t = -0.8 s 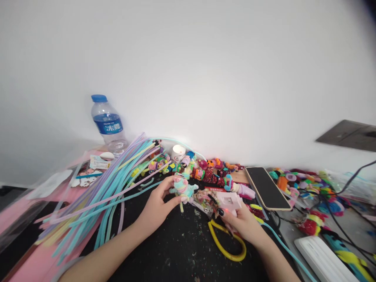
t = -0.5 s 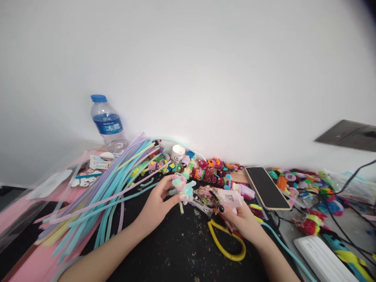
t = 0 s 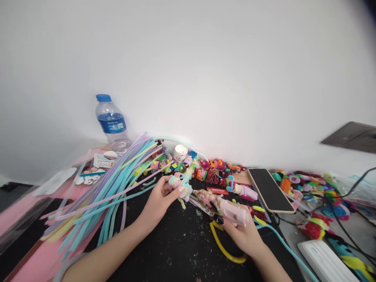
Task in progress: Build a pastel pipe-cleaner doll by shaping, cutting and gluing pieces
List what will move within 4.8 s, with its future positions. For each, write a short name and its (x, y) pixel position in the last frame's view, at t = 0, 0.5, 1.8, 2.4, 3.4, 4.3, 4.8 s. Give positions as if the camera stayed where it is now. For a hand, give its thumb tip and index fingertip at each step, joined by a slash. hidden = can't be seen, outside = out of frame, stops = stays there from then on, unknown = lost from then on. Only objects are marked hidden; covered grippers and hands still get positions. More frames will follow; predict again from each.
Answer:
pastel pipe-cleaner doll: (182, 188) (181, 188) (179, 187) (177, 184) (170, 180) (188, 212) (190, 209)
pink hot glue gun: (223, 208) (217, 210) (216, 210) (212, 206) (210, 204) (203, 202) (203, 202)
left hand: (183, 187)/(179, 181) (182, 187)/(177, 183) (182, 186)/(176, 182) (178, 182)/(173, 179) (170, 177)/(169, 173) (183, 203)/(193, 198) (188, 205)/(192, 195)
right hand: (220, 218)/(220, 215) (213, 217)/(222, 224) (213, 217)/(223, 224) (217, 216)/(211, 202) (212, 212)/(210, 198) (212, 220)/(207, 226) (216, 215)/(213, 226)

